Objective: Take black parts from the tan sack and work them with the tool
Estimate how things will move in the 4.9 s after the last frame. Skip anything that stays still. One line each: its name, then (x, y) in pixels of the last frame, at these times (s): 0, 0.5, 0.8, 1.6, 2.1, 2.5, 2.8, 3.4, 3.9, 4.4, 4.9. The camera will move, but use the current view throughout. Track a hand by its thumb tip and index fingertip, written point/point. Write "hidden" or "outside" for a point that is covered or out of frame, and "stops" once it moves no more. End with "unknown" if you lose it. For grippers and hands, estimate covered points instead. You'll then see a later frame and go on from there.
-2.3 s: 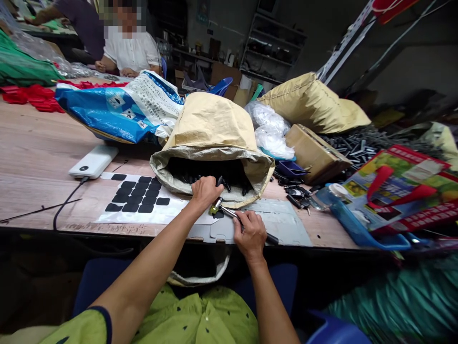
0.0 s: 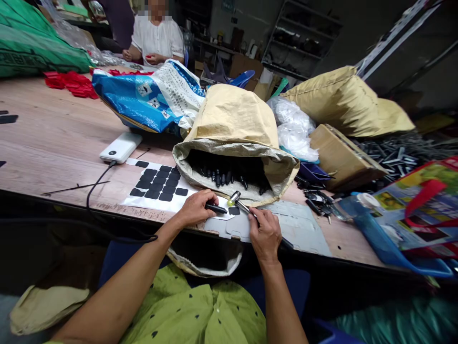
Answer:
left hand: (213, 211)/(216, 205) (213, 211)/(216, 206) (213, 211)/(216, 205) (218, 213)/(220, 207) (221, 212)/(222, 207) (216, 208)/(219, 207) (217, 207)/(219, 207) (204, 254)/(208, 253) (199, 257)/(194, 259) (206, 266)/(204, 269) (216, 237)/(225, 228)
right hand: (253, 214)/(251, 207) (253, 215)/(251, 208) (253, 215)/(251, 209) (253, 215)/(251, 209) (223, 213)/(224, 206) (221, 211)/(221, 214) (220, 211)/(221, 213) (235, 213)/(230, 209) (231, 213)/(226, 213) (260, 191)/(265, 194) (246, 203)/(246, 209)

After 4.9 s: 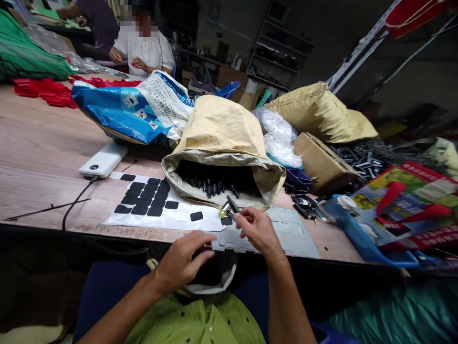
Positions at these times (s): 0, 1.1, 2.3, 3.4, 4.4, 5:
black plastic part: (234, 205) (220, 224) (220, 221) (221, 220) (217, 219) (217, 221)
left hand: (210, 251)/(218, 240) (215, 220)/(218, 218) (213, 219)/(220, 216) (217, 218)/(221, 217) (215, 222)/(216, 218) (215, 225)/(213, 220)
right hand: (238, 212)/(238, 218) (218, 226)/(223, 232) (220, 222)/(221, 224) (221, 220)/(223, 225) (230, 218)/(226, 226) (228, 219)/(226, 228)

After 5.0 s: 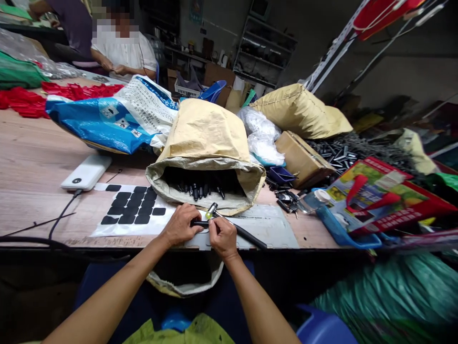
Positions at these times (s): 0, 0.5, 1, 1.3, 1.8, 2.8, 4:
small mallet with yellow tip and black handle: (235, 227) (235, 227) (235, 227) (234, 227) (223, 238) (244, 217) (242, 219)
left hand: (200, 227)/(199, 223) (200, 226)/(199, 222) (201, 227)/(199, 222) (200, 227)/(200, 222) (200, 226)/(197, 222) (198, 226)/(197, 222) (183, 262)/(172, 275)
right hand: (212, 220)/(211, 229) (212, 220)/(211, 228) (212, 225)/(210, 225) (228, 226)/(228, 219) (220, 236)/(212, 221) (238, 214)/(232, 208) (236, 214)/(233, 209)

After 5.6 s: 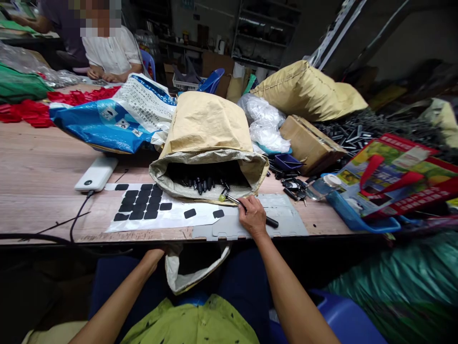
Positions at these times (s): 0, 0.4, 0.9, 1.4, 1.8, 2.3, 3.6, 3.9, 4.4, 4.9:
small mallet with yellow tip and black handle: (248, 209) (249, 210) (248, 208) (248, 209) (248, 209) (248, 210) (228, 230) (248, 212) (249, 214) (249, 216)
black plastic part: hidden hidden hidden hidden hidden (208, 214) (202, 214) (205, 215) (208, 210) (212, 234)
right hand: (241, 205)/(238, 199) (241, 205)/(238, 199) (240, 205)/(237, 199) (241, 205)/(238, 199) (241, 204)/(238, 199) (240, 205)/(238, 199) (224, 223)/(218, 215) (240, 208)/(236, 202) stops

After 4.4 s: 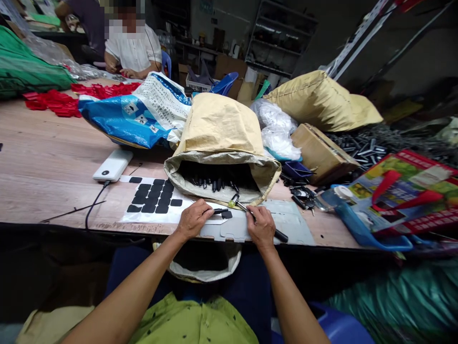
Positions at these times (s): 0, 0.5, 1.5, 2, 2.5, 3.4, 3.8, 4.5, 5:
small mallet with yellow tip and black handle: (257, 219) (257, 220) (258, 219) (258, 218) (258, 219) (236, 228) (255, 220) stops
black plastic part: (218, 211) (222, 235) hidden hidden hidden hidden hidden hidden hidden
black plastic part: hidden hidden hidden (221, 200) (213, 214) (209, 213) (213, 214) (211, 214) (219, 240)
left hand: (212, 209)/(213, 214) (214, 232)/(211, 242) (224, 186)/(218, 186) (218, 205)/(217, 201) (213, 215)/(213, 211) (212, 216)/(211, 212) (208, 216)/(210, 211) (207, 216)/(208, 211) (214, 243)/(216, 238)
right hand: (250, 212)/(247, 207) (249, 213)/(247, 208) (251, 213)/(249, 208) (250, 214)/(248, 208) (252, 213)/(247, 206) (233, 223)/(225, 213) (249, 213)/(244, 206) stops

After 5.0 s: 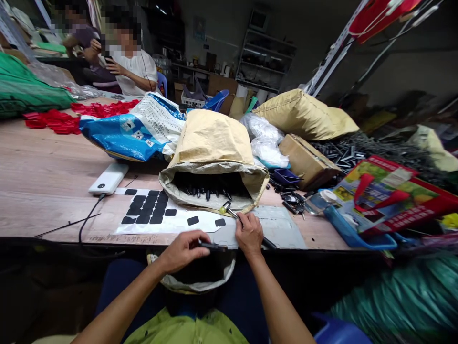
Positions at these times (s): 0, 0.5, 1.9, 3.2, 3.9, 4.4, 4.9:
black plastic part: hidden hidden (208, 221) (211, 220) (210, 217) (219, 277) hidden
left hand: (207, 250)/(209, 245) (197, 267)/(194, 268) (206, 223)/(206, 219) (205, 218)/(205, 219) (204, 213)/(201, 221) (213, 266)/(210, 270) unknown

